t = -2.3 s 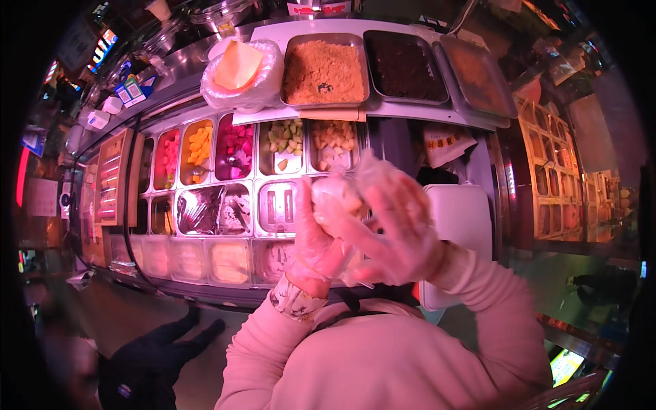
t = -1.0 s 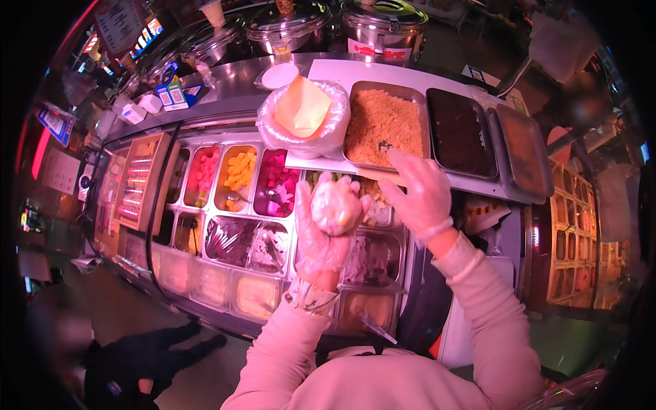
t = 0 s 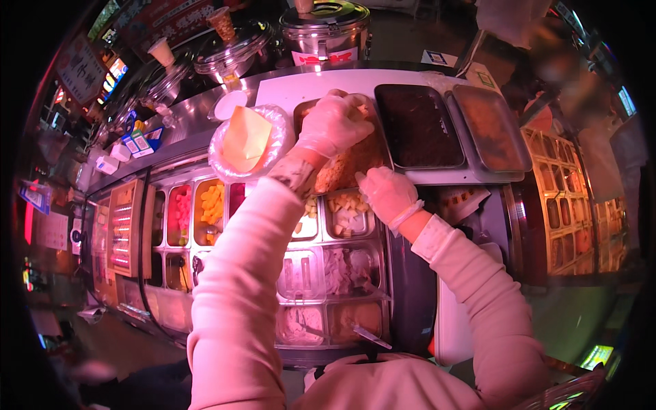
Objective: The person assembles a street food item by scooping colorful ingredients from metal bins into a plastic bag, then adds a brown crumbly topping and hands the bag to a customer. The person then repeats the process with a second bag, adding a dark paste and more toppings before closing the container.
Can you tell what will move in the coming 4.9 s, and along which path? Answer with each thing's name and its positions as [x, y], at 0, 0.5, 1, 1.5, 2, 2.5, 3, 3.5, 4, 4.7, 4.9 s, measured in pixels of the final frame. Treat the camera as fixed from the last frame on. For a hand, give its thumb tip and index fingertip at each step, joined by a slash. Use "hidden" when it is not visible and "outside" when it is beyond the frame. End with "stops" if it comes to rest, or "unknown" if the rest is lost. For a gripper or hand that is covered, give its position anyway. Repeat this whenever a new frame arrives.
filled dough ball: [354, 111] [352, 130] [352, 130] [345, 126] [342, 128] [317, 148] [317, 148] [341, 147] [340, 141] [338, 134] [341, 147]
left hand: [365, 127]/[358, 103] [324, 80]/[319, 87] [317, 178]/[315, 169] [303, 116]/[303, 130] [323, 123]/[320, 116] [300, 129]/[298, 126] [332, 129]/[335, 125] [317, 157]/[321, 138] [327, 123]/[323, 122] [312, 119]/[312, 117] [320, 142]/[318, 135]
right hand: [367, 188]/[367, 186] [372, 170]/[373, 170] [363, 172]/[364, 174] [346, 139]/[346, 138] [350, 127]/[351, 129] [337, 120]/[335, 117] [344, 117]/[348, 123] [340, 122]/[345, 133] [353, 104]/[352, 108] [365, 91]/[355, 102] [364, 97]/[356, 113]

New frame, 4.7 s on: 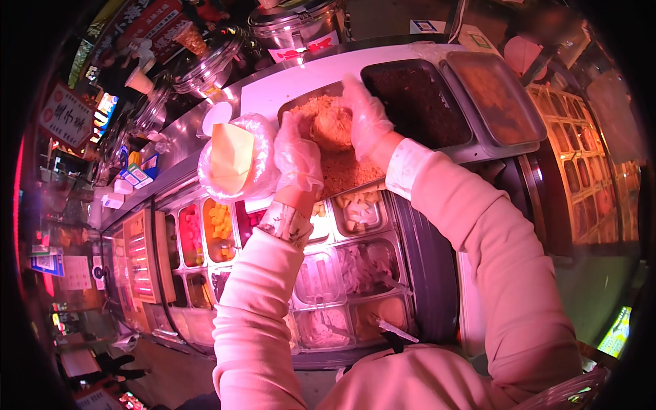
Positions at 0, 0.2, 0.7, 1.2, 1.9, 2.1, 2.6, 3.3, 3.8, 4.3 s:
filled dough ball: [332, 127] [338, 140] [334, 135] [348, 125] [287, 97] [238, 134] [249, 150] [249, 150] [242, 154] [204, 178]
tan paper pouch: [232, 157] [232, 157] [232, 157] [232, 157] [232, 157] [232, 157] [227, 146] [251, 133] [242, 138] [209, 164]
clear plastic bag: [238, 164] [238, 164] [238, 164] [238, 164] [238, 164] [238, 164] [227, 177] [231, 164] [215, 171] [139, 219]
left hand: [300, 119]/[300, 115] [313, 141]/[310, 133] [313, 133]/[312, 133] [324, 94]/[322, 98] [222, 77]/[256, 78] [191, 108]/[220, 109] [221, 121]/[225, 126] [214, 137]/[214, 148] [185, 132]/[186, 145] [128, 106]/[165, 86]
right hand: [348, 78]/[343, 91] [350, 84]/[346, 102] [345, 93]/[342, 118] [351, 98]/[337, 104] [289, 66]/[272, 79] [244, 83]/[235, 104] [235, 125]/[246, 130] [274, 105]/[290, 95] [279, 114]/[285, 112] [193, 58]/[197, 64]

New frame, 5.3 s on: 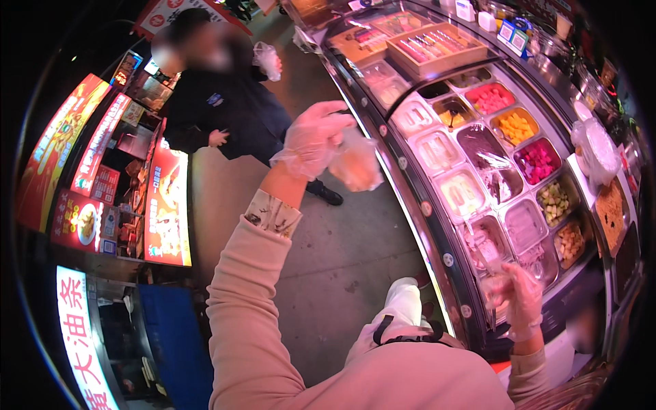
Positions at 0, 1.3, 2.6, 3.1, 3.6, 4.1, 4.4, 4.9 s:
filled dough ball: [356, 167] [290, 166] hidden hidden hidden hidden hidden hidden
tan paper pouch: [354, 162] [287, 163] hidden hidden hidden hidden hidden hidden
clear plastic bag: [355, 160] [284, 159] hidden hidden hidden hidden hidden hidden
white foam box lid: [554, 364] [554, 364] [542, 369] [538, 366] [541, 407] outside stops
clear plastic dough wrap: hidden hidden hidden hidden [528, 386] [519, 377] [532, 379] [565, 354]
left hand: [345, 111]/[348, 107] [240, 120]/[259, 131] [408, 268]/[396, 250] [388, 225]/[436, 246] [456, 222]/[474, 254] [531, 342]/[530, 343] [586, 272]/[584, 269] [593, 200]/[591, 199]
right hand: [511, 273]/[500, 263] [526, 251]/[478, 210] [524, 342]/[528, 341] [516, 361]/[520, 366] [532, 407]/[537, 405] [511, 397]/[512, 396] [528, 395]/[531, 394] [593, 279]/[596, 276]

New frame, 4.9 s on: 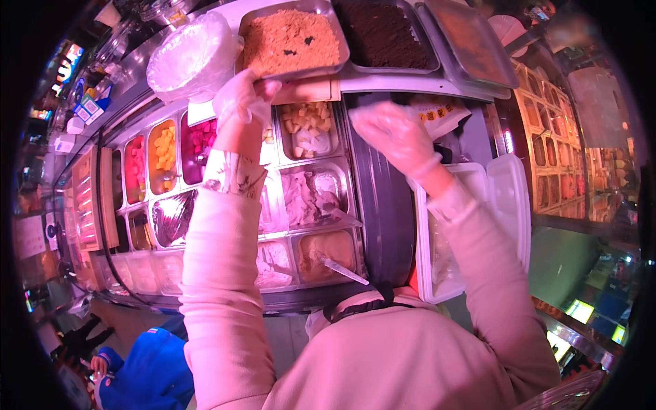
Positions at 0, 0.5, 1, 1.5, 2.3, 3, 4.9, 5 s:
tan paper pouch: [308, 90] [296, 89] [294, 87] [291, 87] [310, 101] [303, 151] [182, 49] [182, 49]
clear plastic dough wrap: [443, 251] [443, 251] [443, 251] [443, 251] [443, 251] hidden [466, 227] [467, 227]
left hand: [265, 73]/[264, 75] [265, 57]/[267, 58] [263, 62]/[264, 57] [262, 64]/[257, 61] [241, 84]/[250, 93] [307, 182]/[314, 152] [451, 265]/[453, 255] [450, 258]/[452, 245]
right hand: [365, 129]/[363, 120] [322, 92]/[310, 73] [321, 94]/[310, 72] [322, 91]/[306, 74] [344, 86]/[322, 50] [309, 104]/[287, 87] [492, 218]/[494, 219] [500, 215]/[499, 221]

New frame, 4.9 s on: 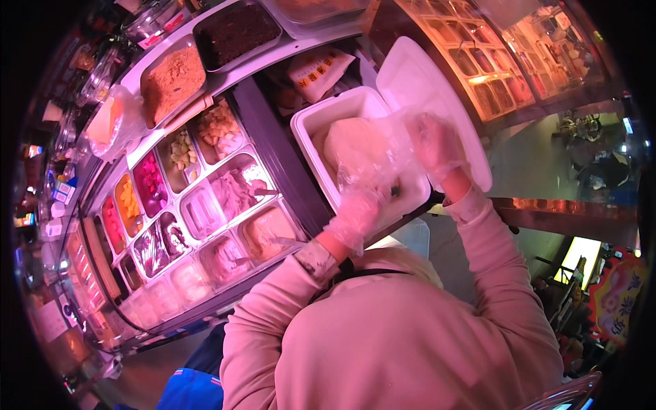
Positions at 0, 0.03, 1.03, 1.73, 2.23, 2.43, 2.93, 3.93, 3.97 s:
clear plastic dough wrap: [381, 156] [382, 155] [382, 158] [381, 179] [363, 164] [359, 164] [357, 160] [353, 169] [353, 169]
white dough piece: hidden hidden hidden [371, 139] [381, 142] [375, 146] [355, 145] [353, 151] [353, 151]
left hand: [384, 199]/[381, 189] [381, 194]/[378, 180] [362, 204]/[362, 203] [381, 190]/[378, 189] [399, 149]/[382, 128] [372, 155]/[363, 142] [380, 160]/[349, 136] [372, 144]/[352, 129] [371, 146]/[352, 131]
right hand: [400, 134]/[408, 136] [402, 126]/[412, 134] [362, 169]/[365, 162] [378, 132]/[373, 126] [385, 134]/[383, 136] [386, 130]/[384, 136] [369, 162]/[357, 156] [359, 159]/[354, 156] [358, 160]/[352, 158]

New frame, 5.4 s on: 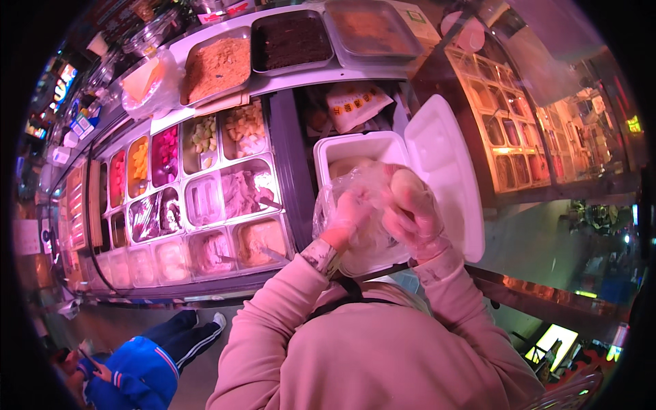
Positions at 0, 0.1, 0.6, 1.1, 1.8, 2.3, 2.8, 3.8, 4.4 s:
white foam box lid: [447, 174] [447, 174] [447, 174] [444, 178] [372, 194] stops
clear plastic dough wrap: [354, 210] [353, 204] [360, 200] [378, 207] hidden hidden hidden hidden hidden
white dough piece: [407, 190] [411, 185] [418, 214] [416, 260] [375, 284] [225, 289] [213, 297] [225, 283] [205, 279]
left hand: [375, 199]/[371, 198] [390, 215]/[380, 199] [369, 221]/[366, 215] [369, 220]/[366, 207] [339, 256]/[332, 218] [221, 283]/[231, 259] [196, 288]/[204, 271] [206, 293]/[219, 271] [206, 295]/[205, 268]
right hand: [413, 196]/[387, 174] [422, 182]/[399, 160] [427, 201]/[417, 185] [456, 233]/[408, 221] [382, 274]/[372, 244] [218, 282]/[198, 259] [193, 292]/[185, 293] [216, 252]/[214, 235] [282, 177]/[285, 176]

